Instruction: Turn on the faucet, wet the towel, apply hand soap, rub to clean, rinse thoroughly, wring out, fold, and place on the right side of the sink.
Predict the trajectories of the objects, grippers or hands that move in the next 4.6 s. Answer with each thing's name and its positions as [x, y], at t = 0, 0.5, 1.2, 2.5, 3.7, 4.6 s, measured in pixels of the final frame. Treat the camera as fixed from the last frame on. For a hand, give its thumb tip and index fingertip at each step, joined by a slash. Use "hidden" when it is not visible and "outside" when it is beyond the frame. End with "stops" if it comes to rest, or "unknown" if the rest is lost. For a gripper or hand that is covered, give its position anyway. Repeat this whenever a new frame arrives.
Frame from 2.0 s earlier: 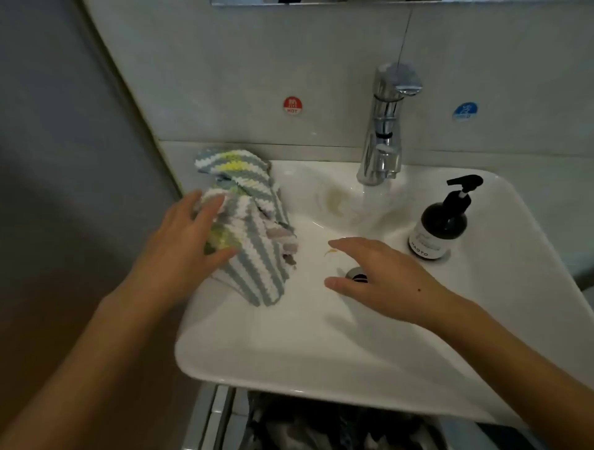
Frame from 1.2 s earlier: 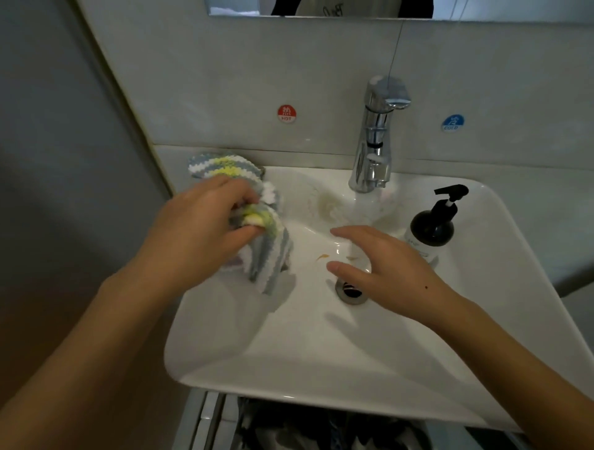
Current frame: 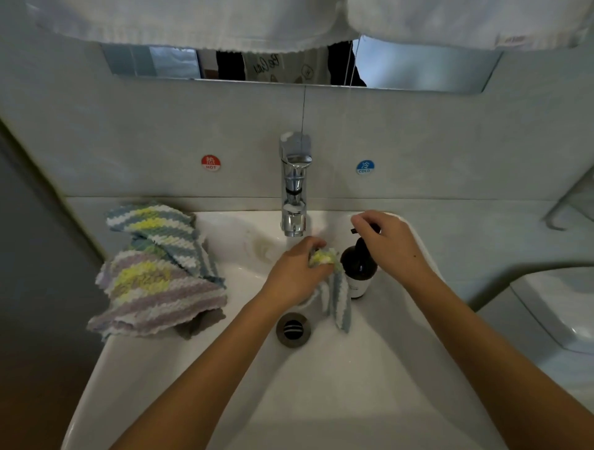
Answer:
grey, white and yellow striped towel: [329, 281] [289, 271] [294, 277] [333, 271] [328, 295] [294, 298]
left hand: [334, 263]/[327, 242] [289, 256]/[285, 232] [292, 263]/[288, 236] [342, 255]/[334, 233] [338, 290]/[342, 255] [277, 285]/[253, 275]
right hand: [354, 217]/[348, 221] [281, 162]/[279, 142] [284, 136]/[279, 136] [364, 220]/[349, 237] [381, 199]/[367, 207] [306, 250]/[293, 274]

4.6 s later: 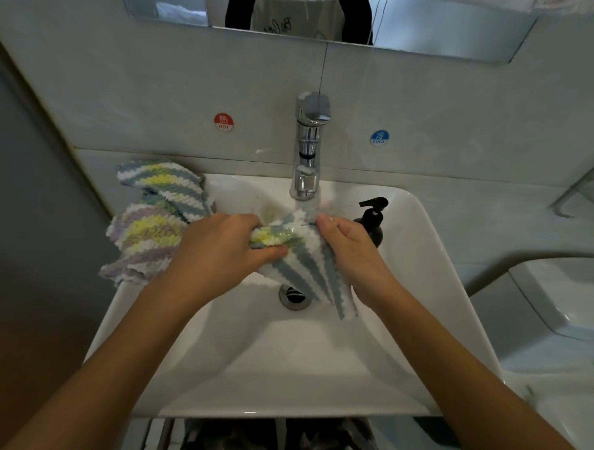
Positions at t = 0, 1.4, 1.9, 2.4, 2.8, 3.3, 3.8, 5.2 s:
grey, white and yellow striped towel: [302, 258] [320, 232] [296, 263] [298, 293] [293, 242] [302, 241] [303, 222] [307, 247]
left hand: [287, 243]/[263, 234] [320, 227]/[315, 258] [290, 193]/[298, 220] [288, 203]/[297, 233] [271, 196]/[266, 207] [277, 239]/[298, 215] [289, 214]/[280, 222] [301, 206]/[307, 229]
right hand: [317, 212]/[302, 236] [331, 205]/[328, 233] [304, 207]/[294, 239] [306, 207]/[299, 235] [305, 230]/[315, 242] [313, 231]/[313, 225] [320, 203]/[327, 210] [316, 206]/[310, 228]

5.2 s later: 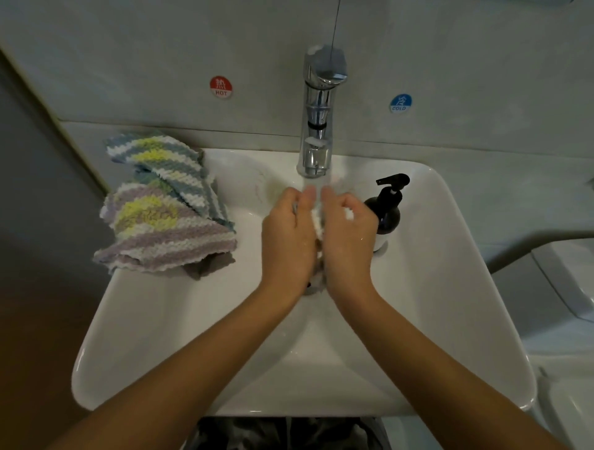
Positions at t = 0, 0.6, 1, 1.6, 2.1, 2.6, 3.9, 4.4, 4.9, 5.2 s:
grey, white and yellow striped towel: [317, 232] [308, 235] [296, 217] [307, 229] [318, 219] [308, 220] [318, 223] [327, 225] [310, 230] [303, 238]
left hand: [311, 186]/[318, 211] [304, 183]/[301, 205] [265, 174]/[246, 188] [294, 199]/[285, 162] [323, 219]/[326, 195] [300, 190]/[305, 173] [324, 210]/[340, 200] [340, 230]/[347, 219] [316, 202]/[321, 196] [303, 197]/[297, 173]
right hand: [328, 185]/[321, 210] [315, 210]/[312, 233] [326, 213]/[322, 207] [310, 218]/[302, 196] [323, 192]/[307, 183] [315, 212]/[298, 199] [323, 215]/[307, 201] [325, 211]/[306, 205] [316, 226]/[300, 209] [309, 235]/[299, 212]

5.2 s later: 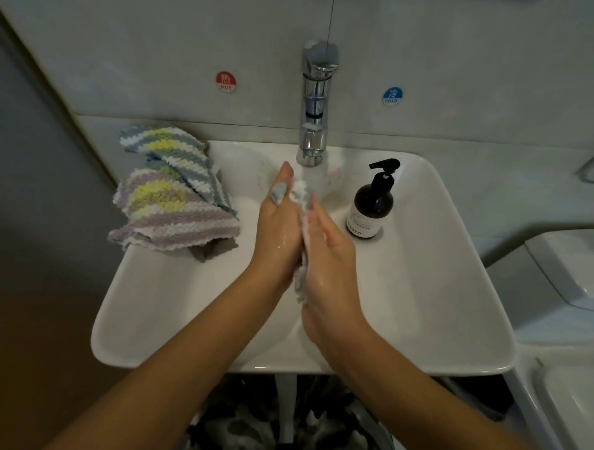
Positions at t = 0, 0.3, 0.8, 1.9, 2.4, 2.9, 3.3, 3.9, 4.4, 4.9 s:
grey, white and yellow striped towel: [301, 213] [310, 213] [312, 213] [305, 194] [304, 196] [301, 190] [290, 206] [286, 220] [318, 214] [306, 214]
left hand: [301, 175]/[296, 156] [275, 190]/[294, 174] [267, 156]/[306, 199] [313, 186]/[334, 183] [311, 194]/[330, 203] [305, 194]/[325, 204] [283, 163]/[298, 188] [250, 143]/[275, 161] [294, 204]/[282, 149] [304, 190]/[302, 145]
right hand: [305, 209]/[297, 190] [356, 191]/[334, 185] [346, 184]/[344, 195] [314, 193]/[307, 167] [315, 200]/[306, 182] [306, 208]/[286, 196] [295, 214]/[280, 192] [305, 217]/[294, 210] [325, 179]/[311, 180] [309, 217]/[312, 174]

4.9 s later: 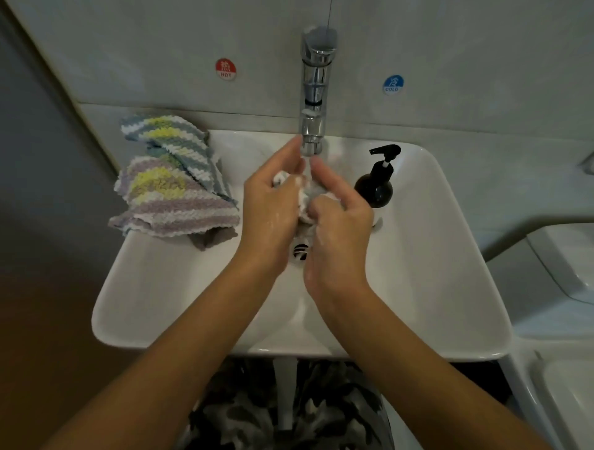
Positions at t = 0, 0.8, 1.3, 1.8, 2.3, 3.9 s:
grey, white and yellow striped towel: [303, 199] [312, 191] [303, 183] [301, 191] [303, 194] [302, 186]
left hand: [301, 175]/[300, 131] [322, 180]/[320, 150] [308, 169]/[324, 163] [307, 177]/[319, 167] [312, 183]/[322, 175] [306, 158]/[301, 125]
right hand: [306, 203]/[309, 159] [324, 171]/[316, 152] [353, 191]/[332, 143] [307, 194]/[302, 174] [299, 170]/[302, 161] [301, 187]/[295, 169]

